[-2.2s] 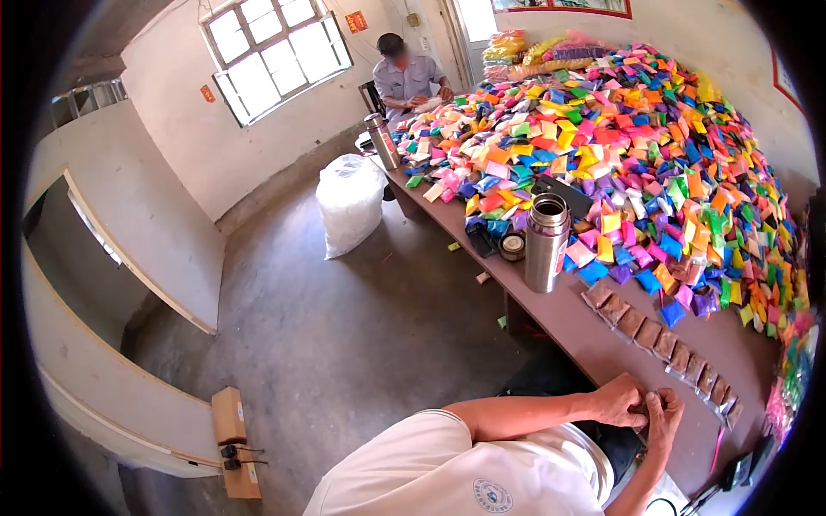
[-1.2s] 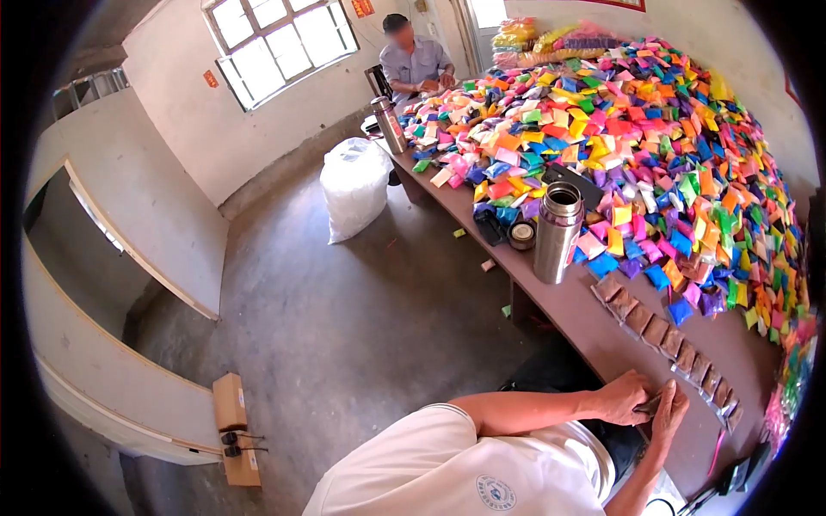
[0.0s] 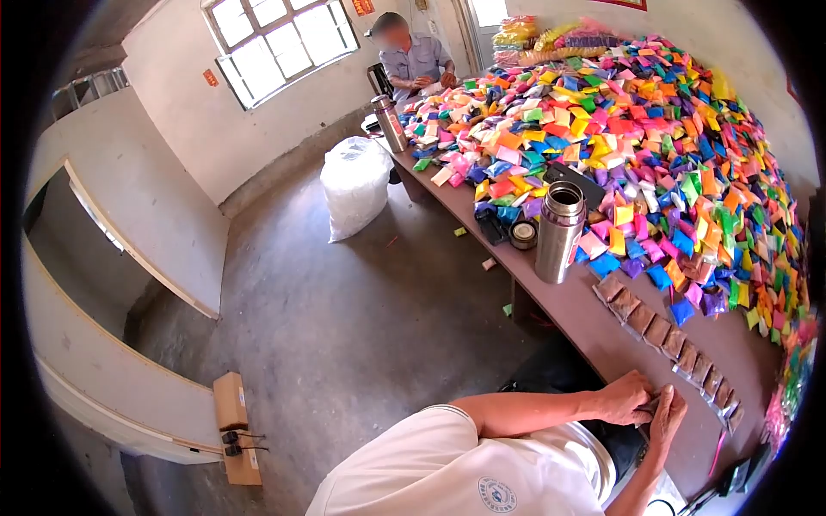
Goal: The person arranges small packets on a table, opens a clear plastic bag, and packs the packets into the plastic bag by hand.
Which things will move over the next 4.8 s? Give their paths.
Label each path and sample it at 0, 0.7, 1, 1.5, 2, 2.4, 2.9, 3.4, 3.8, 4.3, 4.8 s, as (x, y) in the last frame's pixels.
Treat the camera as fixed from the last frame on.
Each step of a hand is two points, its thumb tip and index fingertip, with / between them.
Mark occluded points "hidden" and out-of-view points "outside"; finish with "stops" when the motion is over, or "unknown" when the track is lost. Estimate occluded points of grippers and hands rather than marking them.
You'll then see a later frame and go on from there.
right hand: (669, 384)/(660, 395) (671, 396)/(662, 402) (663, 399)/(662, 395) (658, 398)/(664, 390) (656, 403)/(661, 397) (657, 401)/(661, 393) (657, 402)/(662, 396) (670, 400)/(668, 401) stops

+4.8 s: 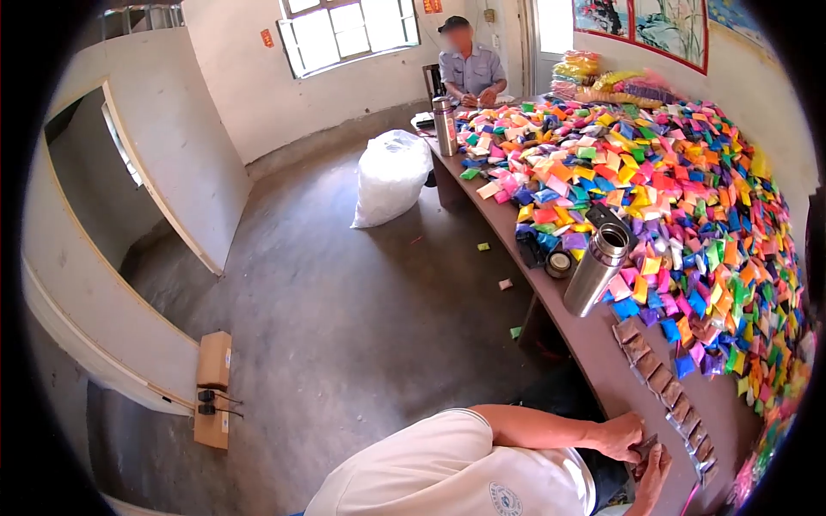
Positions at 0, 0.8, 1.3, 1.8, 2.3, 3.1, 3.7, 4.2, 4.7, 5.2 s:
right hand: (657, 447)/(654, 448) (648, 449)/(657, 437) (636, 457)/(647, 441) (653, 446)/(652, 442) (643, 450)/(646, 443) (648, 447)/(640, 458) (649, 447)/(639, 453) (647, 447)/(643, 450) (647, 446)/(643, 449) (636, 446)/(646, 441)

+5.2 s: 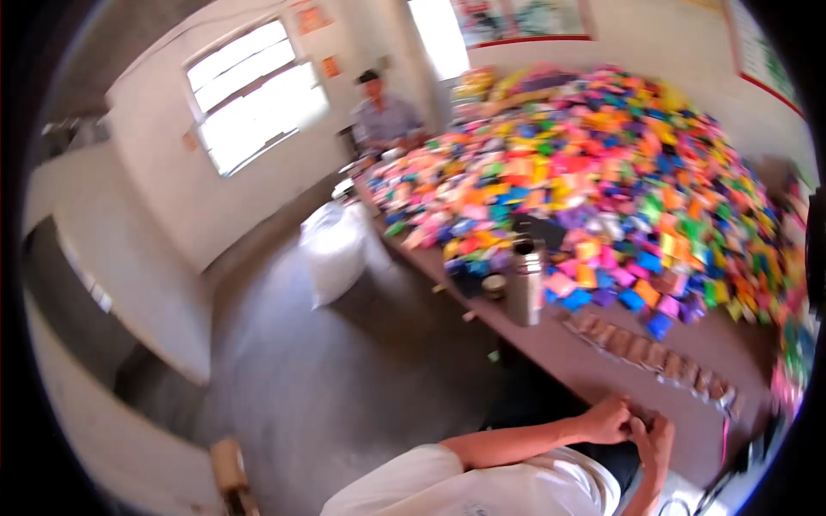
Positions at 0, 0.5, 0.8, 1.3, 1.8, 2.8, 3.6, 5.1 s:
right hand: (635, 421)/(645, 411) (649, 420)/(661, 405) (647, 414)/(642, 416) (647, 416)/(642, 417) (649, 417)/(643, 419) (645, 420)/(645, 420) (646, 418)/(647, 421) (644, 429)/(656, 408)

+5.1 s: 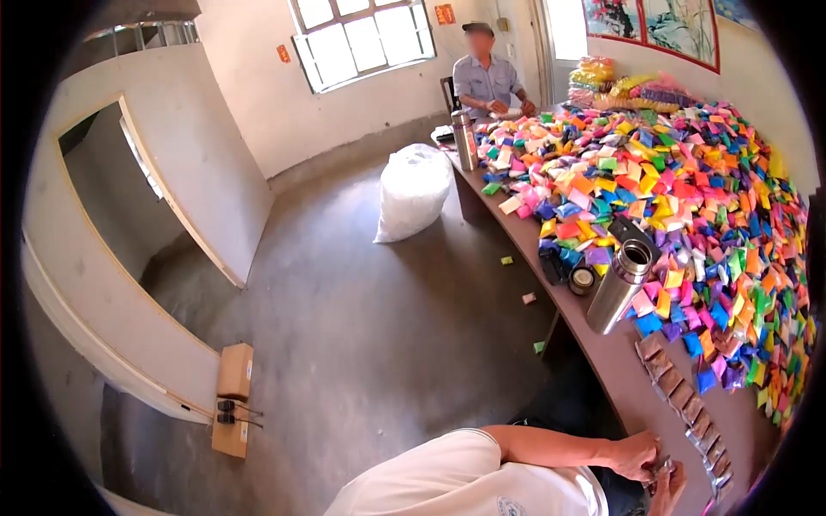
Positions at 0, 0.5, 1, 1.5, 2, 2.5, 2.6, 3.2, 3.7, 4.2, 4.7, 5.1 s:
right hand: (655, 475)/(672, 459) (667, 466)/(664, 464) (671, 461)/(665, 464) (675, 460)/(667, 458) (669, 462)/(661, 460) (665, 463)/(662, 464) (666, 462)/(660, 462) (665, 466)/(666, 455) (656, 471)/(668, 456) (668, 468)/(669, 456) stops

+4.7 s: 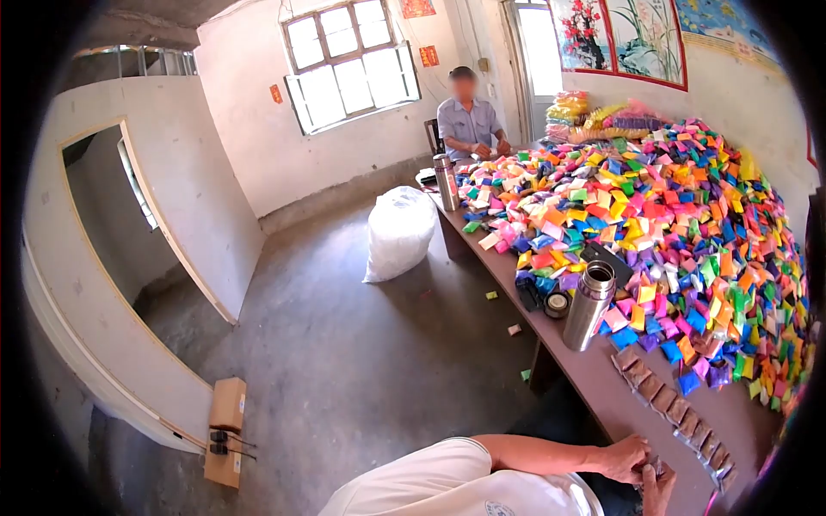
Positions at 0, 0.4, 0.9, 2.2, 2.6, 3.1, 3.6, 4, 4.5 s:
right hand: (654, 464)/(653, 458) (656, 464)/(655, 458) (652, 464)/(654, 464) (648, 468)/(647, 463) (646, 463)/(651, 457) (656, 468)/(667, 453) (652, 473)/(666, 456) (655, 468)/(667, 457) (673, 472)/(662, 456)

